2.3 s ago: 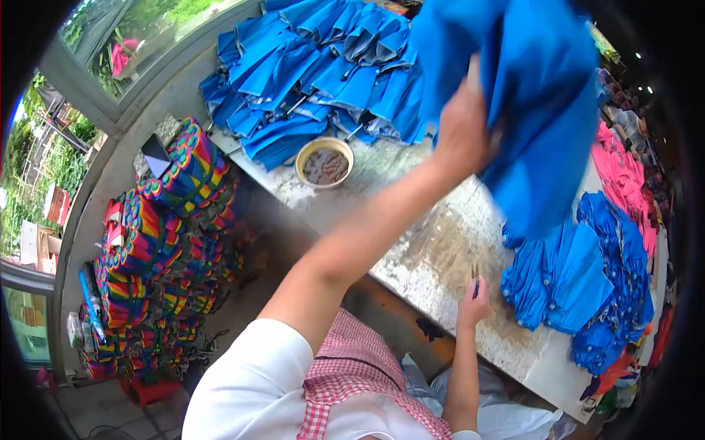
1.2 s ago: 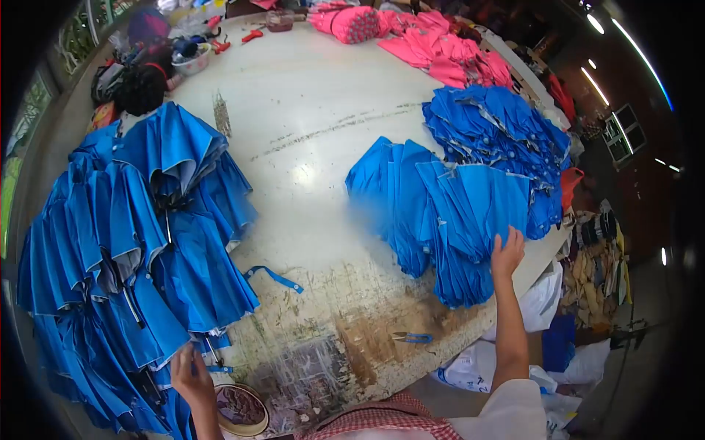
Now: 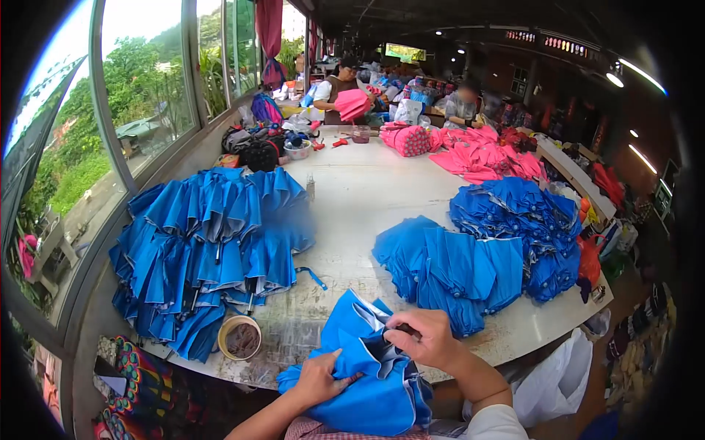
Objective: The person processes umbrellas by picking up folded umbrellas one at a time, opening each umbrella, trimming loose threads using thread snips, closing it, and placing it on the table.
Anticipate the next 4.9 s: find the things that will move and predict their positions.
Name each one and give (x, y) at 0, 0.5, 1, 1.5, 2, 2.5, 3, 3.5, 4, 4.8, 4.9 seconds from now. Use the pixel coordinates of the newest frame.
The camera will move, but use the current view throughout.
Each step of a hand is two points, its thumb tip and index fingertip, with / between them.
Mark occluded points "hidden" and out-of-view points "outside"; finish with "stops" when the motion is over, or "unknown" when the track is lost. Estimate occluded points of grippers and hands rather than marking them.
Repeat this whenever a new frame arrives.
blue folding umbrella: (361, 368) (160, 320) (164, 281) (112, 264) (277, 292) (338, 371) (334, 379) stops
blue thread snips: (398, 349) (398, 349) (398, 349) (398, 349) (398, 349) (399, 345) (399, 341) (409, 343) (391, 406) stops
left hand: (358, 376)/(349, 353) (165, 351)/(157, 322) (209, 359)/(225, 346) (139, 284)/(164, 284) (323, 387)/(347, 379) (349, 415)/(352, 411) (347, 433)/(341, 429) (368, 412)/(358, 409) (367, 405)/(370, 405) stops
right hand: (390, 337)/(397, 321) (329, 406)/(324, 391) (297, 420)/(289, 405) outside outside (408, 359)/(409, 349) (397, 345)/(398, 336) (410, 348)/(412, 344) (399, 403)/(396, 399) (395, 411)/(392, 402) (390, 411)/(388, 401)

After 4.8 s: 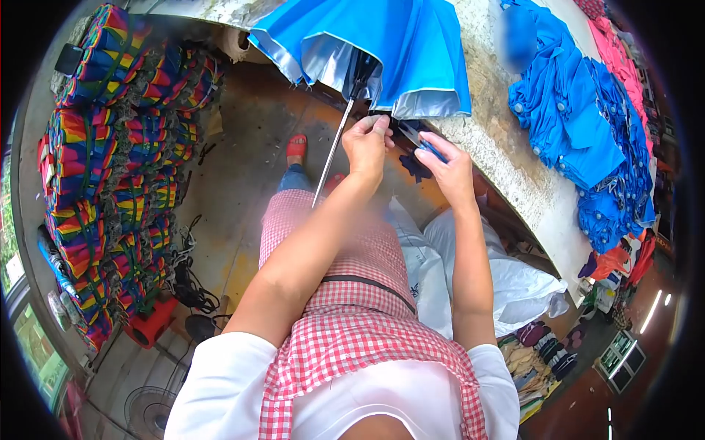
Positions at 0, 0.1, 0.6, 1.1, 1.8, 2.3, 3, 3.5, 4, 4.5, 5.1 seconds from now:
blue folding umbrella: (363, 55) (366, 56) (369, 54) (363, 50) (344, 32) outside (379, 21) hidden outside hidden outside
blue thread snips: (424, 143) (417, 138) (428, 148) (409, 133) (350, 95) (413, 185) (447, 135) (467, 103) (475, 98) (482, 94) (482, 94)
left hand: (386, 117)/(388, 118) (384, 120)/(386, 120) (381, 119)/(383, 122) (364, 143)/(360, 146) (307, 143)/(312, 144) (320, 109)/(330, 102) (277, 60)/(269, 37) unknown
right hand: (421, 152)/(424, 137) (413, 147)/(418, 131) (422, 155)/(427, 141) (401, 134)/(407, 125) (332, 88)/(340, 80) (401, 182)/(413, 172) (296, 135)/(314, 123) (459, 77)/(484, 77) unknown

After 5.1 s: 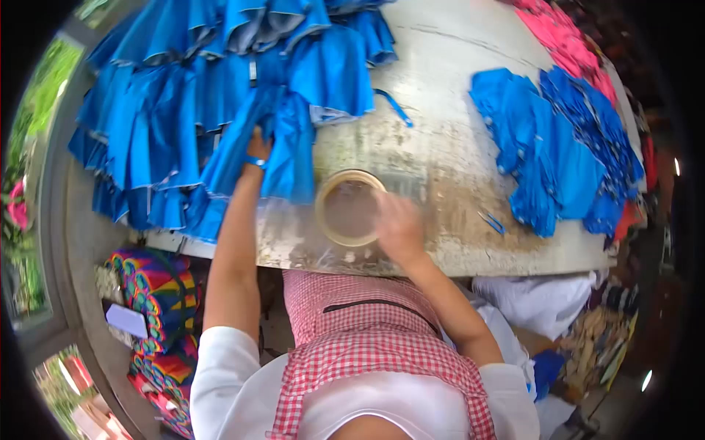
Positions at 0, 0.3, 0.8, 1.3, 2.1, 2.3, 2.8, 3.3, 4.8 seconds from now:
blue folding umbrella: (264, 143) (264, 146) (246, 156) stops
blue folding umbrella: (556, 154) (556, 154) (545, 144) (538, 279) outside hidden hidden hidden (450, 275)
blue thread snips: (491, 222) (491, 222) (491, 222) (491, 222) (491, 222) (491, 222) (491, 222) (491, 222) (468, 316)
round yellowish bowl with brown contents: (351, 208) (366, 208) (348, 205) stops
left hand: (272, 139)/(256, 127) (261, 157)/(254, 131) (381, 232)/(381, 207) (533, 271)/(522, 231) unknown
right hand: (370, 218)/(372, 194) (388, 219)/(390, 214) (555, 168)/(556, 169) (539, 336)/(540, 310) (515, 403)/(505, 397) (492, 383)/(500, 368) (527, 409)/(529, 395) (527, 400)/(527, 388) (471, 323)/(470, 314)

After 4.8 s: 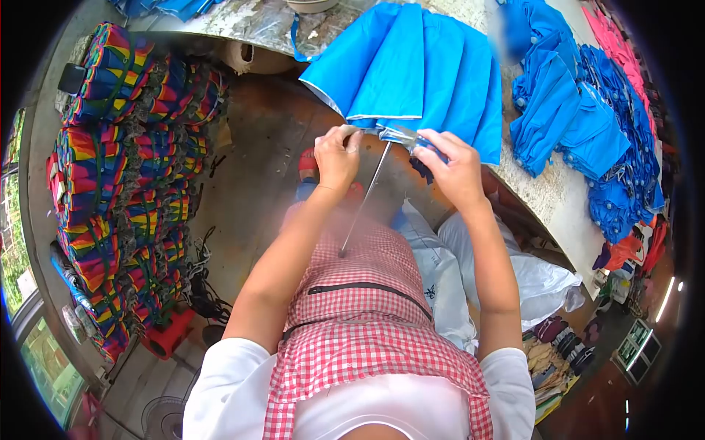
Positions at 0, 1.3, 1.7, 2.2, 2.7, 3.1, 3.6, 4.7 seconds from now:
blue folding umbrella: (408, 82) outside outside outside outside outside outside hidden
blue folding umbrella: (543, 119) (543, 119) (542, 117) (543, 122) (476, 142) (449, 203) hidden hidden
blue thread snips: (419, 141) (510, 220) (540, 149) hidden hidden hidden (564, 274) (564, 360)
right hand: (421, 150)/(423, 135) (513, 201)/(510, 188) (531, 135)/(542, 141) (528, 129)/(533, 138) (521, 218)/(522, 214) (580, 262)/(581, 255) (567, 250)/(565, 216) (574, 343)/(583, 306)

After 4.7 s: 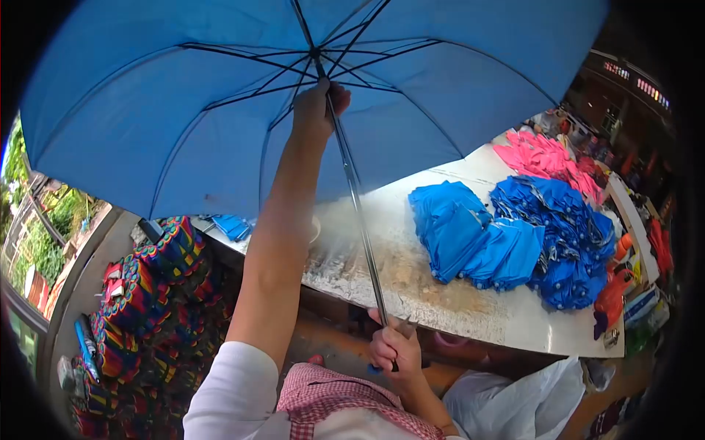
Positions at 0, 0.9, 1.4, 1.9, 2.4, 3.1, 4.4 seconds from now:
blue folding umbrella: (314, 82) (357, 278) (357, 284) (355, 286) (355, 289) (358, 289) (378, 292)
blue thread snips: (394, 339) (373, 374) (380, 342) (381, 322) (379, 328) (383, 349) (388, 368)
left hand: (326, 82)/(337, 88) (348, 330)/(353, 328) (345, 332)/(350, 331) (343, 332)/(349, 330) (343, 332)/(348, 331) (343, 331)/(348, 331) (428, 369)/(445, 354)
right hand: (387, 326)/(371, 308) (365, 377)/(371, 367) (380, 349)/(384, 339) (381, 331)/(380, 323) (383, 333)/(385, 329) (382, 341)/(380, 338) (389, 363)/(387, 362)

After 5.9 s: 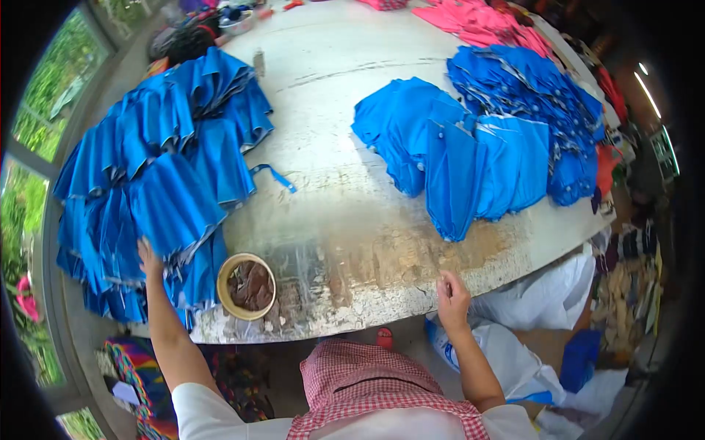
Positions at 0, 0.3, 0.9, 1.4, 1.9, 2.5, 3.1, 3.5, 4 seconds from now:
blue folding umbrella: (176, 207) (176, 214) (170, 250) (170, 250) (170, 250) hidden hidden hidden hidden
blue folding umbrella: (452, 181) (449, 174) (444, 363) (468, 419) (419, 439) outside outside hidden hidden
blue thread snips: (447, 286) (440, 229) hidden hidden hidden hidden hidden hidden hidden
left hand: (154, 242)/(134, 236) (153, 253)/(137, 247) (422, 357)/(422, 335) (449, 421)/(459, 394) (387, 437)/(412, 415) unknown
right hand: (442, 281)/(446, 273) (435, 226)/(450, 210) (514, 341)/(512, 335) (518, 373)/(514, 367) (527, 376)/(523, 372) (477, 427)/(471, 422) outside outside outside

